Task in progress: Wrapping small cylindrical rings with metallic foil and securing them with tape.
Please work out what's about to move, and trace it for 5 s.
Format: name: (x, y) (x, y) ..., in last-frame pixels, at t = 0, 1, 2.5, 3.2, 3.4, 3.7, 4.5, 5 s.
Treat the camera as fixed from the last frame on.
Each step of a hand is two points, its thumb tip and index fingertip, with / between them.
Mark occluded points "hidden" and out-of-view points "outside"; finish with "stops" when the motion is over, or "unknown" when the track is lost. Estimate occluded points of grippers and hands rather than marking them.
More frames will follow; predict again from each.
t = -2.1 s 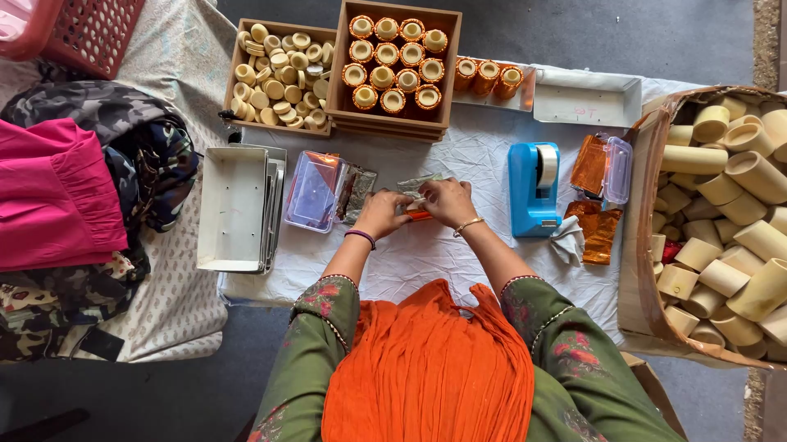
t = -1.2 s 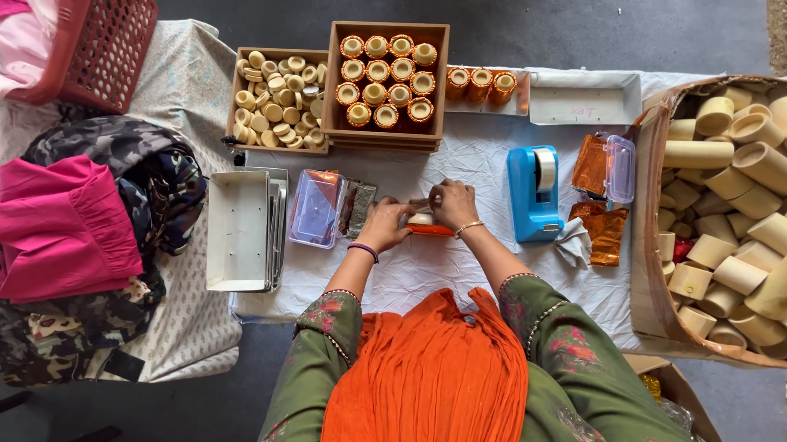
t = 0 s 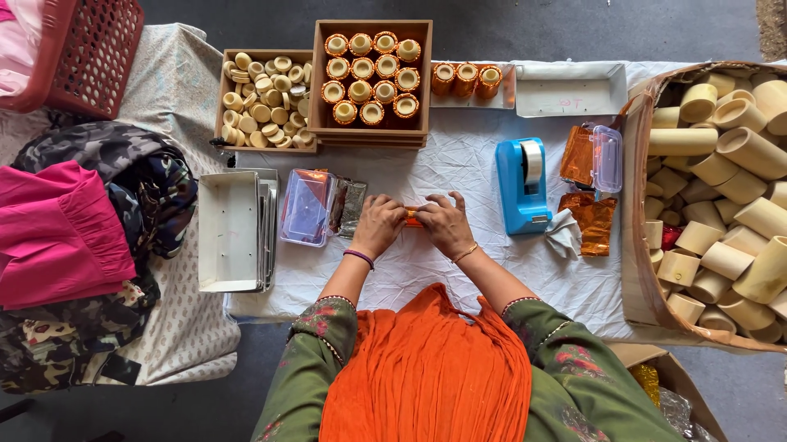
right hand: (422, 218)/(416, 217) (538, 201)/(538, 202) (538, 221)/(545, 219) (451, 230)/(452, 226) (424, 222)/(435, 203) (413, 210)/(428, 198) (418, 207)/(434, 202) (420, 210)/(435, 206)

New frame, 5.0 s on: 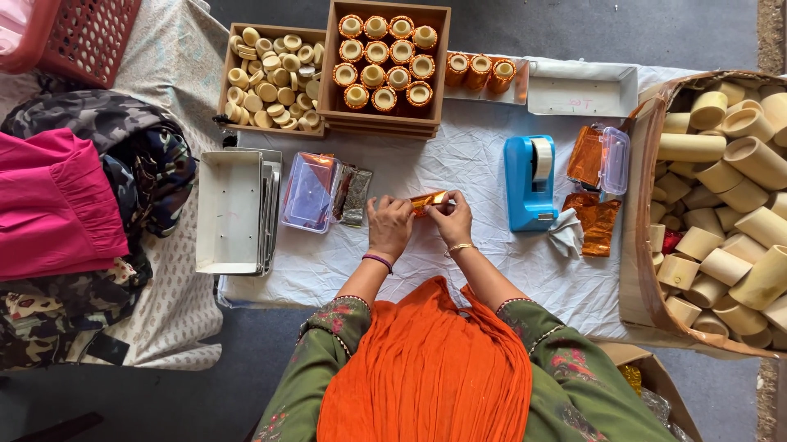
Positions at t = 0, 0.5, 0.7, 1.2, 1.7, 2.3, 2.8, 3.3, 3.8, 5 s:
bamboo cylinder: (424, 204) (423, 203) (423, 202) (418, 203) (423, 203) (424, 202) (423, 203) (440, 225) stops
orange metallic foil sheet: (427, 203) (427, 202) (427, 202) (419, 203) (426, 202) (428, 202) (426, 202) (440, 225) (432, 229) (435, 223)
left hand: (413, 214)/(410, 209) (412, 213)/(409, 209) (413, 213)/(410, 207) (412, 216)/(412, 193) (414, 216)/(411, 194) (414, 215)/(411, 192) (415, 221)/(411, 196) (432, 240)/(426, 218) (419, 229)/(422, 219) (430, 230)/(424, 230)
right hand: (427, 206)/(442, 203) (474, 193)/(491, 188) (447, 200)/(463, 192) (417, 205)/(430, 194) (426, 207)/(443, 201) (442, 228)/(429, 194) (451, 226)/(455, 199) (435, 243)/(441, 211) (428, 248)/(444, 220) (436, 244)/(440, 227)

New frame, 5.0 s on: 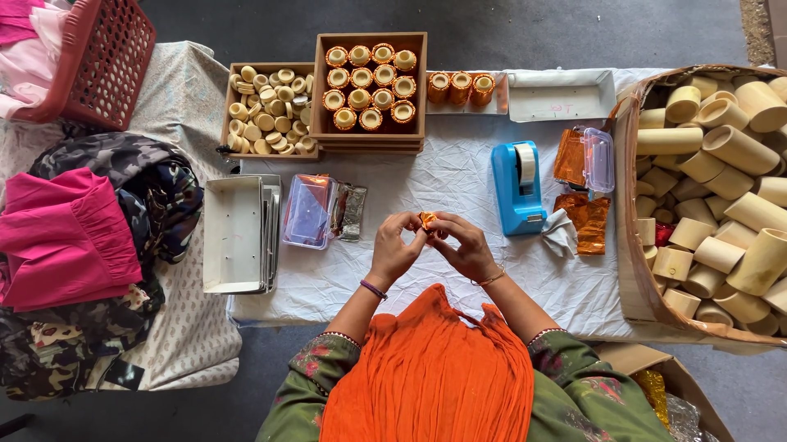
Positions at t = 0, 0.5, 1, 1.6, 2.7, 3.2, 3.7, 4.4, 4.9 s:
bamboo cylinder: (427, 223) (424, 226) (426, 226) (431, 218) (445, 216) (462, 198) (455, 204) (451, 217) (459, 219)
orange metallic foil sheet: (427, 222) (424, 224) (426, 225) (431, 218) (445, 216) (462, 196) (455, 204) (451, 217) (459, 219)
left hand: (423, 230)/(417, 230) (423, 226)/(413, 201) (423, 218)/(423, 215) (412, 215)/(410, 197) (305, 144)/(292, 147) (328, 159)/(313, 154) (421, 236)/(416, 213) (447, 312)/(474, 307) (446, 293)/(450, 273)
right hand: (429, 241)/(430, 224) (428, 245)/(425, 233) (431, 244)/(425, 232) (433, 234)/(436, 212) (446, 231)/(457, 201) (458, 212)/(467, 185) (449, 219)/(462, 199) (449, 229)/(458, 207) (455, 230)/(468, 207)

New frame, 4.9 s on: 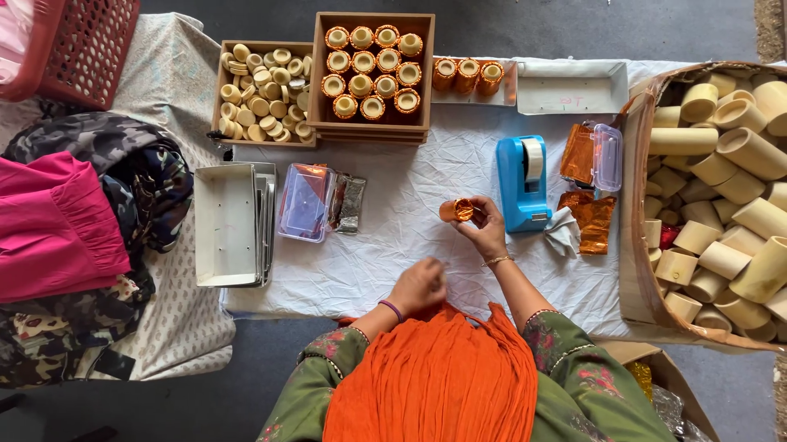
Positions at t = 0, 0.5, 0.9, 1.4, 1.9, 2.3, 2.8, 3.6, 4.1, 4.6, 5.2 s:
bamboo cylinder: (457, 211) (455, 217) (453, 217) (447, 216) (446, 216) (448, 215) (438, 212) stops
orange metallic foil sheet: (457, 211) (455, 217) (453, 217) (447, 216) (446, 216) (448, 215) (438, 212) stops
small round wooden cap: hidden (426, 234) (426, 231) (435, 223) (445, 214) (443, 206) (412, 267) (443, 253) (442, 232) (440, 228) (483, 238)
left hand: (442, 285)/(447, 266) (439, 241)/(439, 206) (437, 239)/(439, 204) (438, 227)/(436, 213) (435, 216)/(436, 201) (445, 225)/(453, 202) (427, 227)/(416, 187) (421, 228)/(417, 191) (438, 237)/(442, 237) (434, 231)/(429, 214) (425, 247)/(420, 231)
right hand: (454, 222)/(467, 200) (456, 230)/(462, 205) (453, 232)/(454, 205) (446, 229)/(451, 204) (443, 228)/(449, 203) (445, 225)/(449, 200) (439, 252)/(448, 228) (442, 258)/(439, 250) (444, 246)/(443, 234) (444, 238)/(445, 223) (475, 247)/(486, 221)

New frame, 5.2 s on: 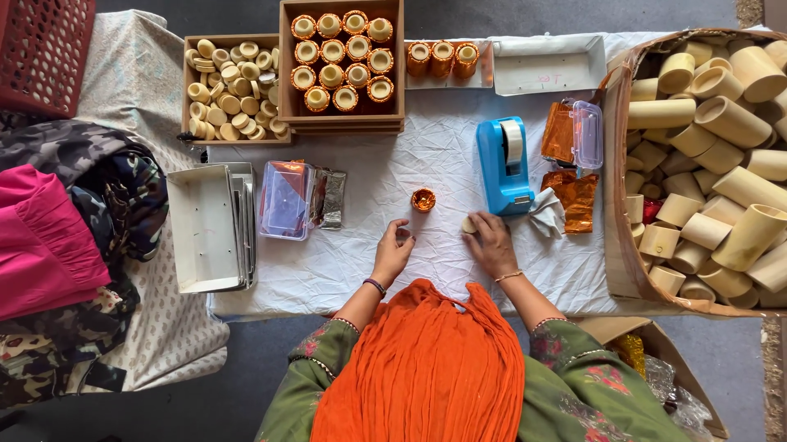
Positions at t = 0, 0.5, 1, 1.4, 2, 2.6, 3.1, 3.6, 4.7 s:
bamboo cylinder: (423, 201) (421, 201) (418, 202) (419, 201) (432, 188) (527, 40) (524, 50) (526, 43) (526, 43)
orange metallic foil sheet: (423, 201) (421, 201) (418, 202) (419, 201) (432, 188) (527, 40) (524, 50) (526, 44) (526, 44)
small round wooden cap: (469, 225) (428, 199) (423, 200) (421, 200) (434, 185) (529, 36) (524, 46) (531, 35) (531, 35)
left hand: (413, 238)/(406, 222) (417, 217)/(410, 195) (418, 211)/(414, 193) (416, 209)/(414, 194) (413, 261)/(403, 211) (409, 276)/(408, 212) (415, 278)/(415, 214) (412, 276)/(413, 214) (392, 311)/(385, 255)
right hand: (462, 235)/(471, 208) (429, 202)/(435, 189) (427, 196)/(426, 190) (424, 197)/(424, 191) (432, 200)/(436, 177) (512, 50)/(536, 33) (510, 60)/(533, 46) (505, 82)/(556, 51) (632, 157)/(650, 139)

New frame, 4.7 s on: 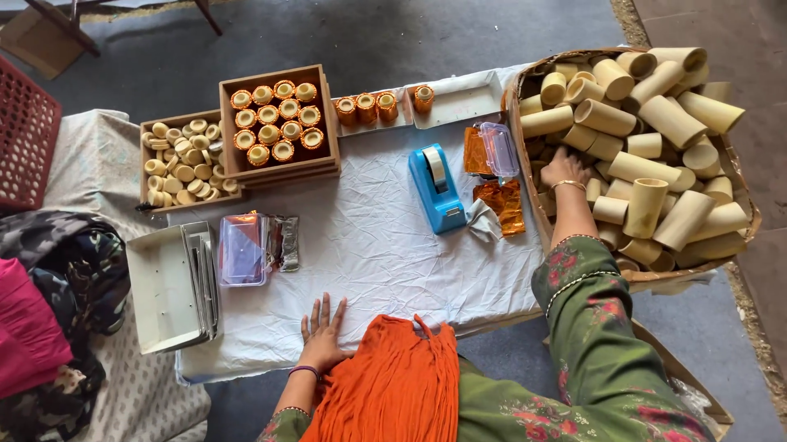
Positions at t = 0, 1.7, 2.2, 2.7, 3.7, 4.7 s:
bamboo cylinder: hidden hidden hidden (567, 193) (344, 259) (372, 248)
small white cloth: (483, 220) (483, 220) (483, 220) (483, 220) (483, 220) (364, 232)
right hand: (549, 169)/(560, 152) (562, 192)/(563, 180) (587, 192)/(588, 170) (576, 194)/(565, 182) (397, 250)/(404, 237) (391, 239)/(394, 234)

